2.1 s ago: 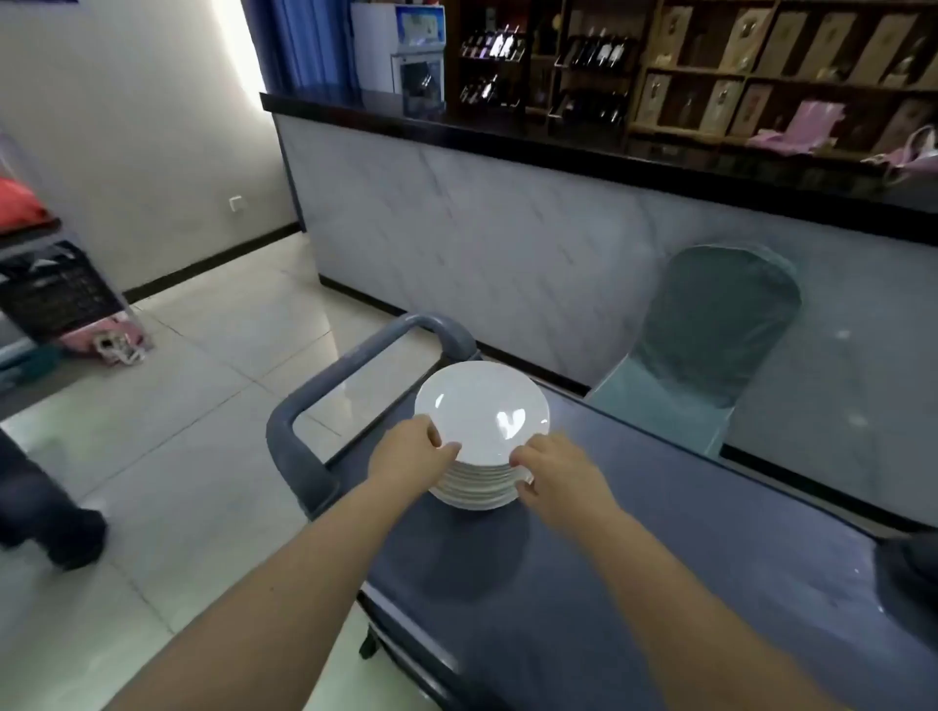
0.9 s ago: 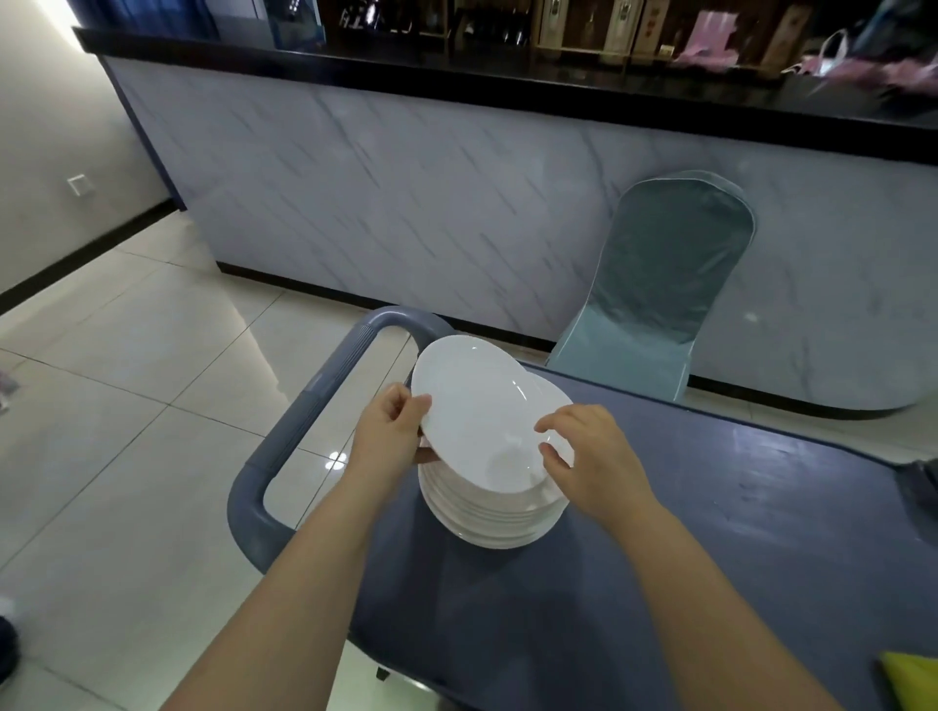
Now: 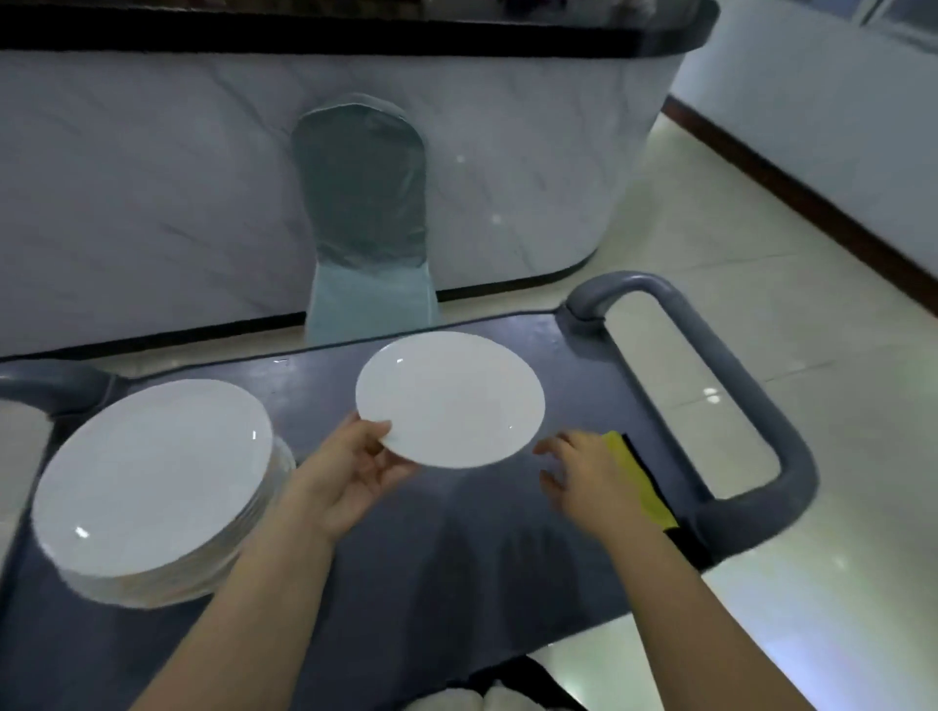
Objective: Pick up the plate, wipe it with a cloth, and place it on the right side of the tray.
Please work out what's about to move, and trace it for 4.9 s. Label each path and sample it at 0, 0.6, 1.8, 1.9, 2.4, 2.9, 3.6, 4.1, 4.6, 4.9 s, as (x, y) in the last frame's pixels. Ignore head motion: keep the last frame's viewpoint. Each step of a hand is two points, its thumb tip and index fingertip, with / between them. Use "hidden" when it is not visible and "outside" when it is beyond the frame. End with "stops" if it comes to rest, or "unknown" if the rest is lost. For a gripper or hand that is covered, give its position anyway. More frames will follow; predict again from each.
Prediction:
white round plate: (450, 399) (492, 414) (480, 389) (510, 403) (403, 427) (384, 401) (383, 383) (393, 384) (400, 389) (394, 394)
yellow cloth with black trim: (636, 479) (624, 453) (476, 407) (472, 363) (409, 315) (478, 375) (456, 331) (464, 332) (448, 330) (446, 343)
left hand: (388, 431)/(397, 408) (474, 465)/(451, 422) (468, 470)/(455, 412) (485, 478)/(476, 418) (362, 355)/(368, 366) (295, 348)/(289, 373) (314, 313)/(305, 336) (371, 296)/(369, 304) (387, 312)/(383, 326) (400, 326)/(391, 336)
right hand: (545, 476)/(540, 450) (605, 444)/(605, 409) (462, 439)/(421, 406) (457, 384)/(419, 348) (378, 364)/(353, 280) (442, 386)/(446, 324) (419, 351)/(426, 288) (421, 346)/(431, 298) (414, 354)/(423, 301) (410, 368)/(416, 316)

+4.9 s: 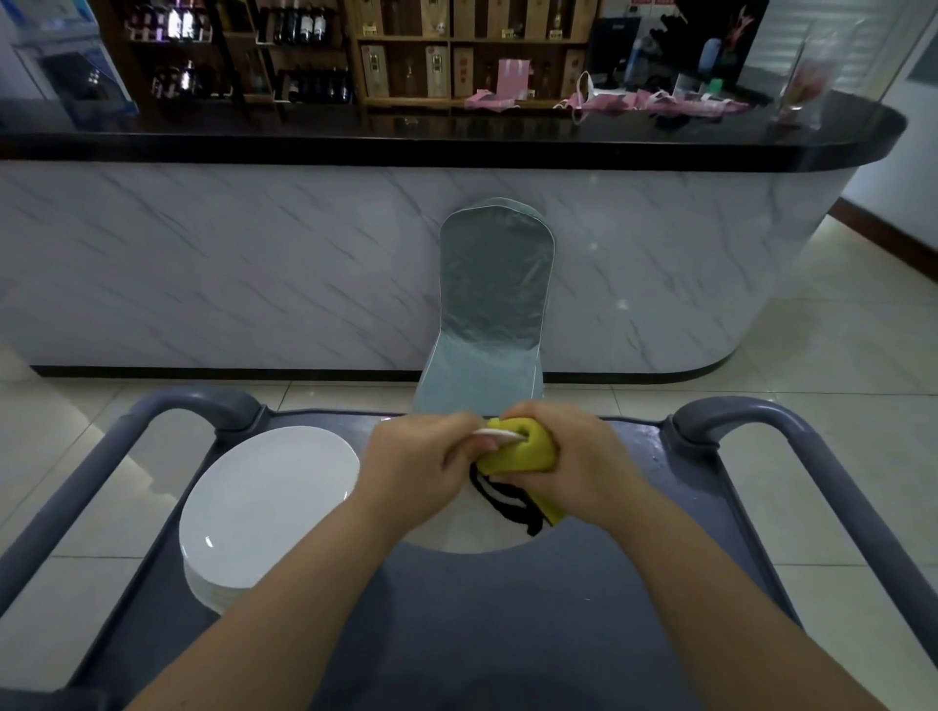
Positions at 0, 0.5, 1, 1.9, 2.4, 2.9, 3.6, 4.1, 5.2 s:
white round plate: (467, 491) (479, 469) (477, 454) (480, 458) (469, 458) (441, 433) (485, 444) (455, 453) (483, 510)
yellow cloth with black trim: (519, 460) (555, 476) (549, 511) (543, 459) (534, 474) (525, 461) (520, 532) (510, 520) (495, 454)
left hand: (485, 430)/(477, 434) (433, 410)/(427, 393) (402, 388)/(405, 423) (437, 430)/(413, 418) (449, 478)/(460, 469) (438, 477)/(431, 441) (465, 502)/(471, 460) (440, 514)/(428, 457) (460, 557)/(444, 502)
right hand: (487, 471)/(502, 421) (526, 460)/(545, 429) (526, 479)/(551, 446) (525, 452)/(537, 424) (511, 507)/(514, 449) (515, 467)/(504, 435) (499, 549)/(494, 504) (502, 530)/(484, 505) (468, 418)/(448, 400)

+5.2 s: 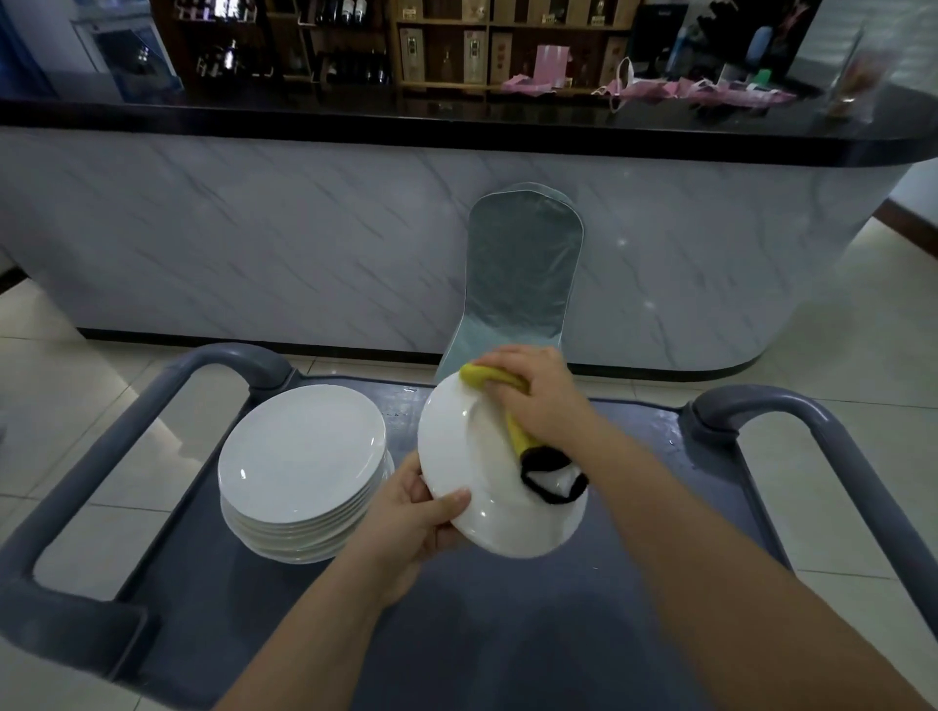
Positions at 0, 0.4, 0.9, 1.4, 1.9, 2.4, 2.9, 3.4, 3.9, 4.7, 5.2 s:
white round plate: (501, 463) (487, 418) (494, 418) (489, 441) (490, 441) (520, 446) (534, 455) (551, 476) (556, 417) (585, 504) (621, 460)
yellow cloth with black trim: (516, 415) (494, 498) (532, 478) (471, 450) (521, 474) (574, 490) (626, 483) (552, 413) (557, 476) (651, 493) (723, 565)
left hand: (478, 502)/(464, 454) (467, 455)/(460, 426) (474, 457)/(465, 418) (464, 490)/(456, 437) (467, 485)/(458, 437) (494, 485)/(483, 434) (509, 494)/(498, 441) (529, 498)/(520, 445) (527, 451)/(522, 418) (548, 525)/(546, 474) (588, 468)/(590, 439)
right hand: (491, 379)/(473, 361) (485, 504)/(467, 479) (528, 488)/(512, 467) (481, 470)/(447, 450) (521, 488)/(499, 464) (579, 500)/(558, 472) (622, 480)/(602, 453) (541, 393)/(515, 377) (549, 495)/(530, 472) (646, 495)/(631, 465) (710, 551)/(702, 521)

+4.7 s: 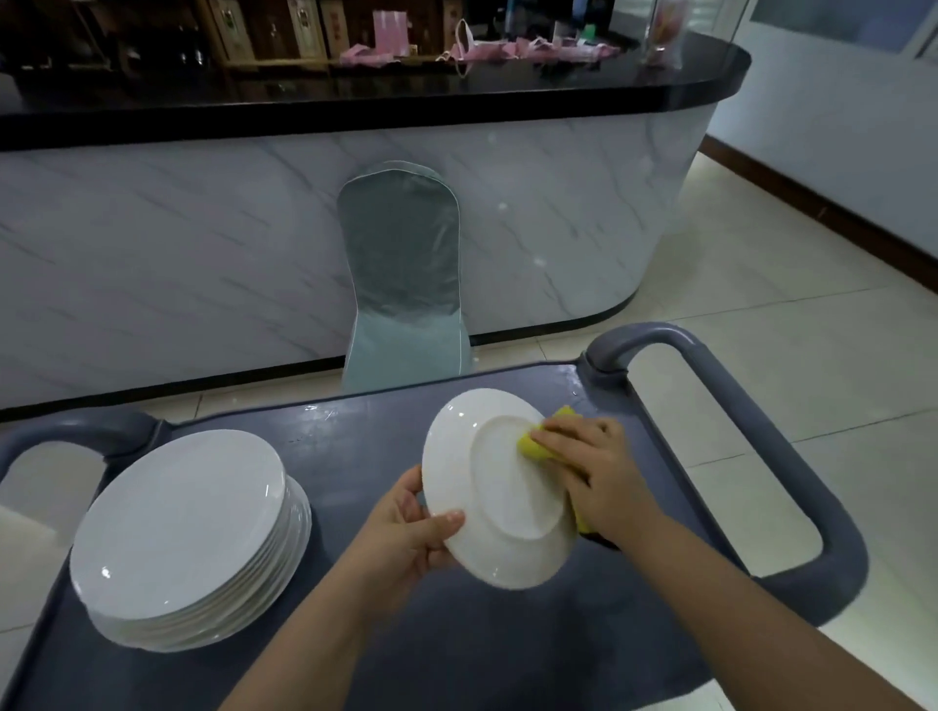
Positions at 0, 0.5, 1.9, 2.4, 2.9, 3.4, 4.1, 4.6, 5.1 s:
white round plate: (500, 488) (526, 431) (557, 438) stops
white round plate: (179, 523) (179, 523) (179, 523) (179, 523) (184, 522) (190, 518) (151, 559) (96, 533) (242, 541)
yellow cloth with black trim: (560, 454) (633, 498) (367, 486) (309, 537) (315, 544) (326, 544) (321, 547) (307, 536) (318, 519)
left hand: (469, 521)/(459, 466) (500, 446)/(496, 417) (207, 515)/(196, 523) (163, 570)/(149, 629) (151, 601)/(139, 637) (156, 580)/(138, 625) (106, 634)/(105, 646) outside (196, 613)/(151, 556)
right hand: (556, 458)/(537, 434) (621, 489)/(609, 464) (345, 476)/(329, 460) (278, 526)/(257, 507) (279, 530)/(265, 514) (293, 532)/(274, 516) (290, 531)/(270, 517) (271, 522)/(254, 503) (279, 495)/(259, 473)

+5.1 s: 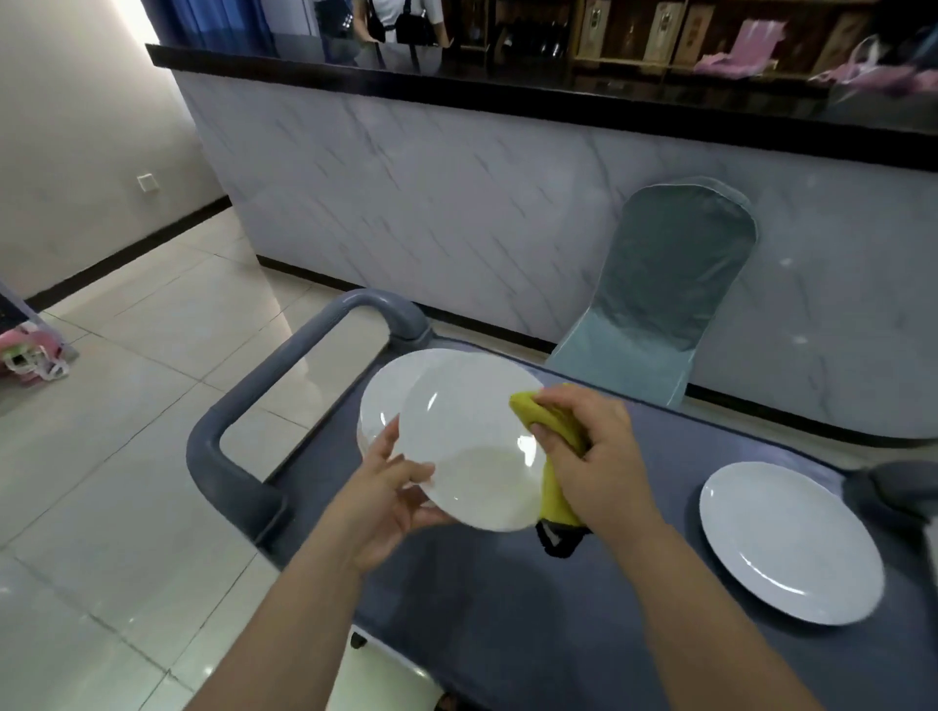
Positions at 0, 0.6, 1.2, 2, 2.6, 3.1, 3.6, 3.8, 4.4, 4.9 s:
white round plate: (478, 443) (599, 453) (596, 452) (616, 470) (584, 503) (562, 473) (566, 459) (569, 457) (569, 434) (553, 499)
yellow cloth with black trim: (554, 462) (611, 401) (579, 437) (655, 425) (644, 427) (624, 461) (631, 455) (646, 495) (637, 485) (638, 534)
left hand: (433, 473)/(421, 416) (547, 489)/(553, 422) (543, 481)/(565, 415) (556, 496)/(593, 424) (592, 425)/(599, 437) (587, 420)/(581, 429) (588, 386)/(588, 396) (571, 371)/(571, 388) (511, 363)/(520, 381) (567, 401)/(569, 422)
right hand: (532, 424)/(529, 399) (601, 410)/(594, 384) (570, 465)/(564, 432) (647, 449)/(647, 409) (621, 414)/(652, 366) (590, 460)/(629, 421) (596, 441)/(641, 410) (614, 464)/(664, 446) (626, 442)/(664, 439) (616, 494)/(657, 481)

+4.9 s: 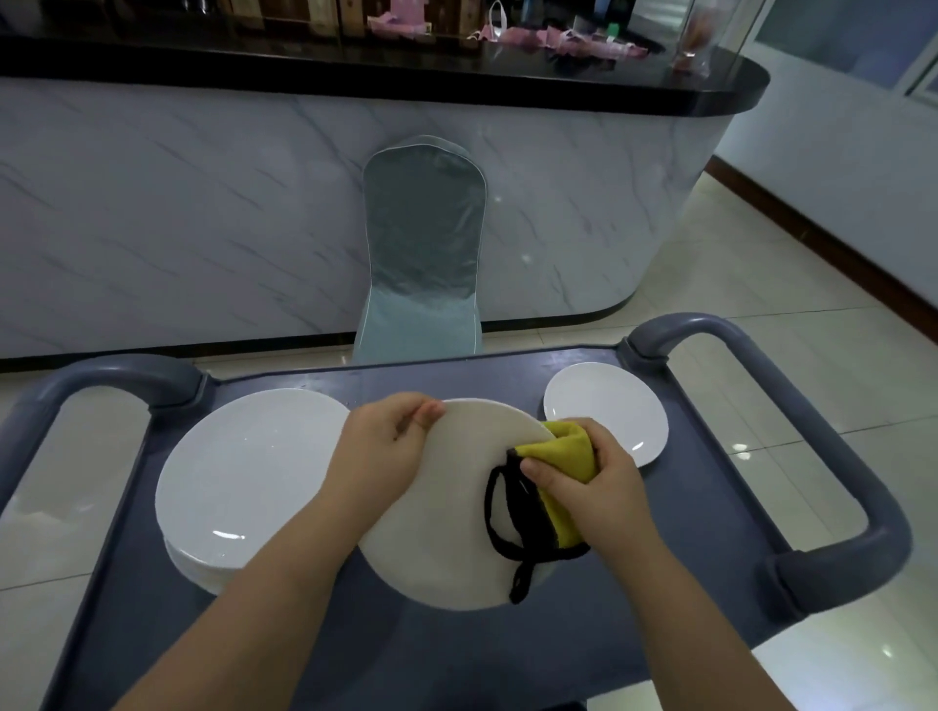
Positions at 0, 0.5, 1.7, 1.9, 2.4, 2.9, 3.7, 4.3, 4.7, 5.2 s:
white round plate: (465, 503) (458, 466) (491, 469) (481, 485) (497, 484) (495, 478) (497, 505) (488, 479) (487, 466) (517, 454)
yellow cloth with black trim: (551, 490) (548, 470) (582, 492) (570, 472) (574, 518) (576, 495) (566, 456) (572, 472) (565, 504) (580, 457)
left hand: (433, 398)/(444, 418) (406, 372)/(421, 382) (376, 408)/(393, 388) (465, 400)/(467, 399) (434, 401)/(447, 410) (457, 392)/(460, 399) (524, 420)/(505, 412) (466, 407)/(462, 427) (445, 387)/(444, 411) (396, 414)/(400, 439)
right hand: (519, 465)/(543, 433) (514, 446)/(545, 412) (550, 458)/(579, 432) (527, 459)/(552, 412) (545, 485)/(572, 454) (544, 462)/(576, 433) (522, 457)/(535, 415) (534, 454)/(560, 418) (536, 471)/(558, 437) (560, 449)/(577, 424)

